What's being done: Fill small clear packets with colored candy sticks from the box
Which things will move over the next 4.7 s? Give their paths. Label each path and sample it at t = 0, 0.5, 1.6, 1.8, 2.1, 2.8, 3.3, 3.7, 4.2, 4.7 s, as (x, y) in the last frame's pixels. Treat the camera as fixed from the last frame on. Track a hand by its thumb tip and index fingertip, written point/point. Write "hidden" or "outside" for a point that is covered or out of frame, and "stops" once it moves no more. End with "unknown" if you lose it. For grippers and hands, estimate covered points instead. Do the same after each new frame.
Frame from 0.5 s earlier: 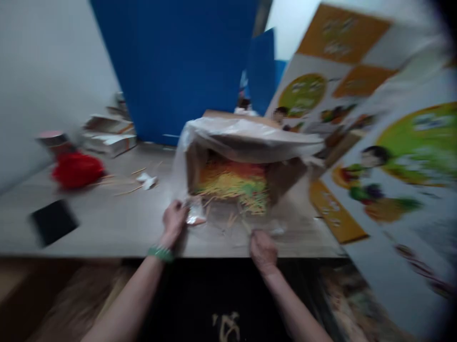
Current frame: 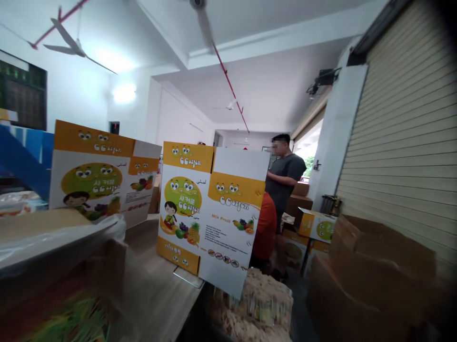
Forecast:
translucent plastic box liner: (64, 271) (64, 271) (64, 271) outside outside outside stops

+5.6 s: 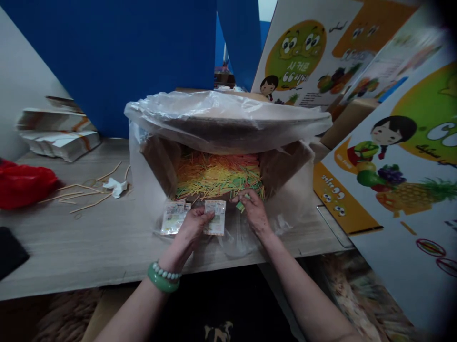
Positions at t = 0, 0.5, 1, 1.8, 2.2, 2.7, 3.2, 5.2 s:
small clear packet: (215, 218) (216, 217) (214, 220) (210, 218) (206, 210) (148, 236) (126, 235) (125, 235)
small clear packet: hidden hidden hidden hidden hidden hidden (179, 216) (195, 223)
bunch of green candy sticks: (243, 202) (235, 190) (222, 195) (211, 207) (206, 211) (164, 225) (123, 238) (124, 238)
left hand: (220, 213)/(218, 212) (221, 213)/(212, 218) (219, 216)/(212, 219) (216, 214)/(216, 215) (203, 205)/(207, 203) (153, 228)/(157, 226) (116, 224)/(115, 216) (200, 217)/(202, 215)
right hand: (241, 196)/(239, 198) (238, 180)/(239, 182) (224, 188)/(222, 190) (209, 199)/(209, 205) (214, 208)/(212, 209) (191, 220)/(188, 223) (184, 214)/(185, 207) unknown

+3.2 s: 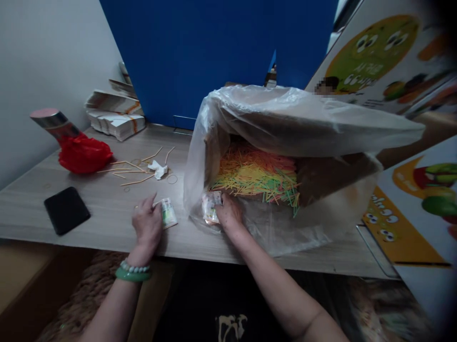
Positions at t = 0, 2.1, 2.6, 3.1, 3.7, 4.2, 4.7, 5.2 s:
small clear packet: (212, 206) (235, 216) (257, 200) (269, 209) (246, 220) (262, 215) (244, 219) (242, 218)
bunch of orange candy sticks: hidden hidden hidden hidden (256, 207) (256, 208) (256, 210) (272, 198)
left hand: (161, 203)/(158, 195) (243, 210)/(240, 209) (259, 197)/(257, 196) (264, 208)/(267, 209) (255, 217)/(248, 212) (263, 214)/(267, 214) (251, 215)/(246, 219) (247, 214)/(244, 219)

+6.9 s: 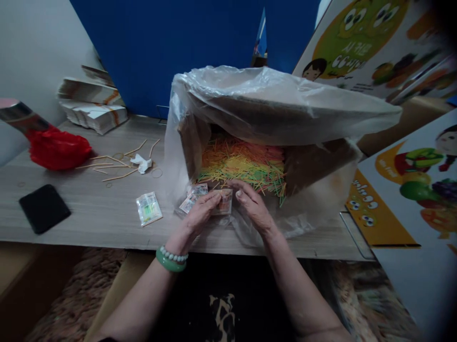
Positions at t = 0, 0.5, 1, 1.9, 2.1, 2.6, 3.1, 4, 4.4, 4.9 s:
small clear packet: (222, 201) (183, 216) (154, 207) (149, 208) stops
small clear packet: hidden hidden (197, 201) (243, 222) (262, 254) (252, 216) (251, 235) (245, 227) (231, 202) (228, 206)
bunch of orange candy sticks: (224, 202) (183, 218) (169, 214) (150, 210) stops
bunch of mixed-color candy sticks: hidden hidden hidden hidden hidden hidden hidden (273, 156) (244, 190) (246, 195)
translucent plastic box liner: (257, 152) (257, 152) (257, 152) (257, 152) (246, 149) (248, 146) (250, 150) stops
left hand: (223, 196)/(229, 195) (189, 207)/(191, 212) (152, 197)/(148, 188) (247, 225)/(249, 231) (267, 243)/(270, 246) (251, 211)/(253, 218) (248, 226)/(254, 232) (247, 224)/(247, 231) (228, 199)/(228, 202) (231, 203)/(232, 203)
right hand: (232, 194)/(226, 186) (208, 215)/(205, 219) (204, 204)/(205, 205) unknown

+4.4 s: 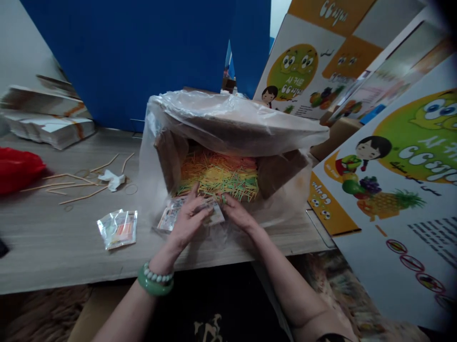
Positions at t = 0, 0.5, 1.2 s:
small clear packet: (212, 212) (210, 217) (211, 249)
bunch of mixed-color candy sticks: (224, 199) (226, 204) (215, 220)
left hand: (209, 209)/(209, 213) (212, 213)/(214, 213) (207, 249)/(210, 255)
right hand: (218, 205)/(216, 204) (224, 209)/(220, 207) (223, 221)/(219, 221)

